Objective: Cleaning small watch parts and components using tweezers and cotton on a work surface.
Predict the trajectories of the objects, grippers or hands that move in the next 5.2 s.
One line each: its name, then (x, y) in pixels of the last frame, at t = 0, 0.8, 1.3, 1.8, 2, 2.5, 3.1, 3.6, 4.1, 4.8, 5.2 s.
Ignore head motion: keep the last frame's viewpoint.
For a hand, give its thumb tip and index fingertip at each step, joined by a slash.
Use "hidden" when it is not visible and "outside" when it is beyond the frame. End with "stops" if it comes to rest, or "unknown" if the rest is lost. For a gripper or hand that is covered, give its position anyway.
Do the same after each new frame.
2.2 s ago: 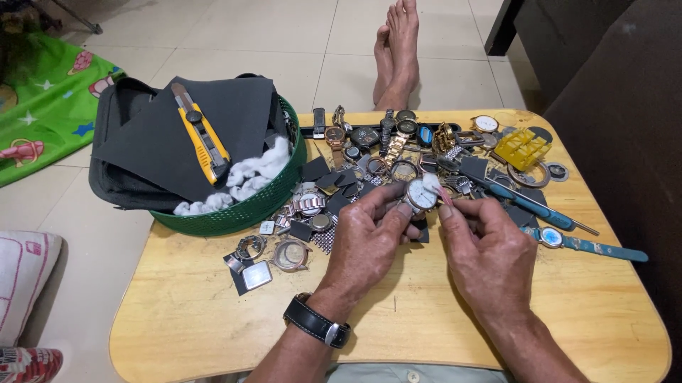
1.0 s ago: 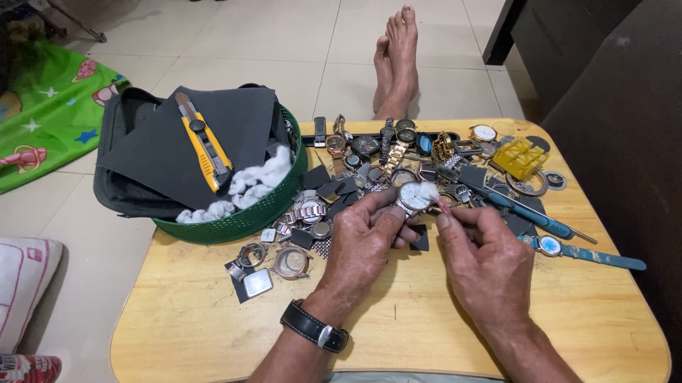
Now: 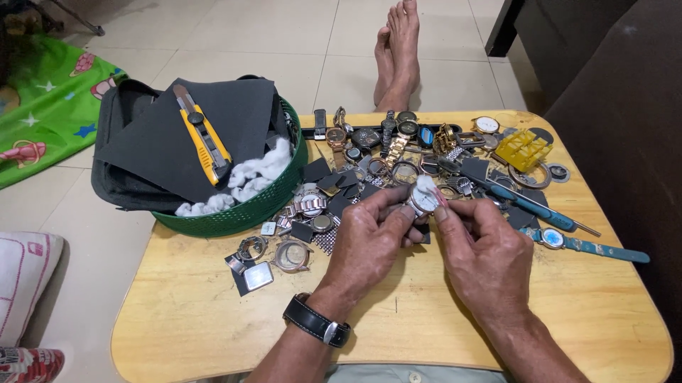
white-dial metal wristwatch: (424, 199) (423, 197) (417, 192) (425, 198) (423, 196) (416, 191) (417, 192) (424, 199) (418, 192) stops
left hand: (409, 216)/(411, 191) (409, 216)/(408, 189) (405, 211)/(404, 187) (411, 216)/(412, 192) (409, 214)/(410, 189) (405, 208)/(400, 186) (405, 209)/(404, 186) (409, 216)/(412, 193) (406, 211)/(408, 189) (402, 209)/(397, 184) (404, 209)/(399, 185)

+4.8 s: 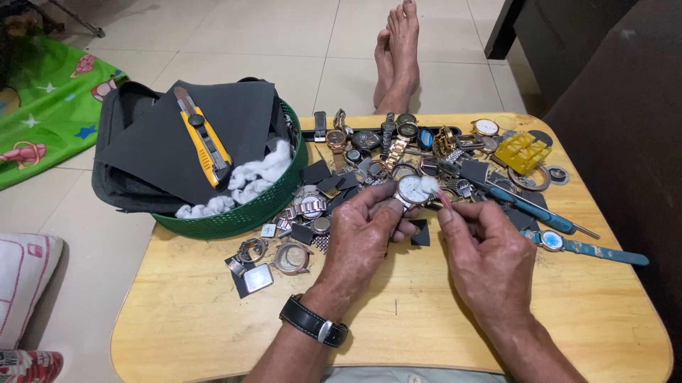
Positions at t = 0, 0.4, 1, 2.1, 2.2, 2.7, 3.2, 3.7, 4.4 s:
left hand: (401, 210)/(396, 185) (404, 210)/(398, 186) (406, 213)/(406, 191) (407, 215)/(409, 191) (408, 216)/(409, 194) (405, 211)/(403, 188) (405, 211)/(404, 190) (400, 208)/(399, 186) (407, 212)/(409, 189)
right hand: (445, 218)/(451, 211) (441, 220)/(446, 216) (444, 219)/(449, 214) (441, 218)/(445, 213) (443, 216)/(448, 209) (441, 218)/(447, 212) (433, 223)/(436, 214) (440, 230)/(442, 223) (435, 223)/(437, 217)

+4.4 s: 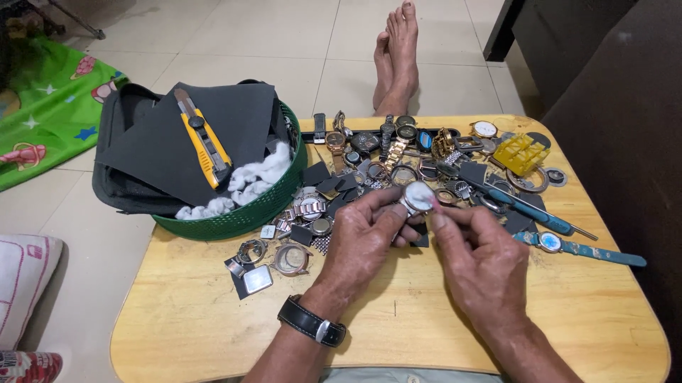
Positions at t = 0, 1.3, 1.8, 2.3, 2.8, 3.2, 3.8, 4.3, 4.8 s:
small white cotton wad: (421, 194) (413, 203) (415, 199) (413, 203) (420, 198) (418, 188) (420, 200) (420, 200) (434, 190)
left hand: (406, 214)/(408, 192) (399, 201)/(400, 190) (401, 205)/(403, 190) (402, 212)/(404, 194) (408, 218)/(405, 191) stops
right hand: (435, 225)/(437, 220) (426, 237)/(429, 221) (432, 232)/(433, 224) (427, 235)/(433, 223) (436, 228)/(438, 222) (435, 220)/(437, 214) (434, 233)/(436, 225) (433, 234)/(437, 224) (449, 223)/(453, 216)

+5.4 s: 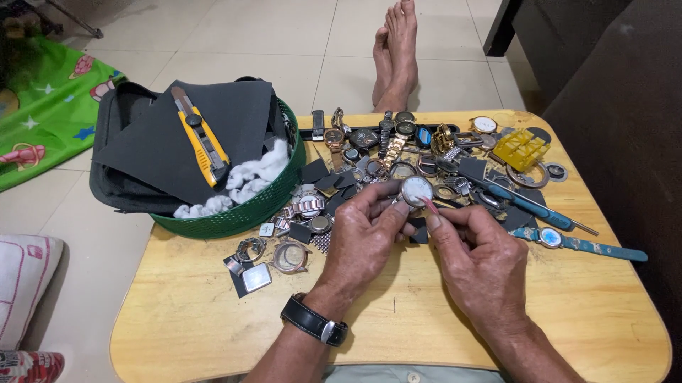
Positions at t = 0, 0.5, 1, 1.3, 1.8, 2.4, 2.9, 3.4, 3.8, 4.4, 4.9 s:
pink tweezers: (432, 207) (428, 207) (432, 208) (436, 203) (431, 209) (433, 204) (431, 205) (443, 199) (432, 206) (443, 198) (426, 208)
right hand: (432, 227)/(436, 220) (430, 227)/(433, 219) (433, 228)/(437, 223) (435, 221)/(440, 212) (433, 230)/(437, 226) (435, 224)/(438, 219) (432, 224)/(436, 220) (443, 219)/(447, 215) (433, 225)/(437, 221) (443, 217)/(448, 213) (427, 227)/(431, 221)

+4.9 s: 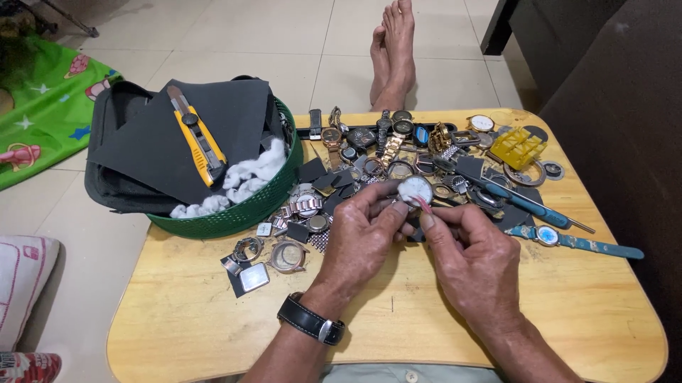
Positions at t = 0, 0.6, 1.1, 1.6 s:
pink tweezers: (425, 206) (424, 208) (441, 194) (431, 203)
small white cotton wad: (411, 190) (410, 193) (427, 179) (420, 189)
right hand: (425, 226)/(430, 219) (427, 228)/(432, 222) (438, 213)/(444, 206) (433, 222)/(437, 217)

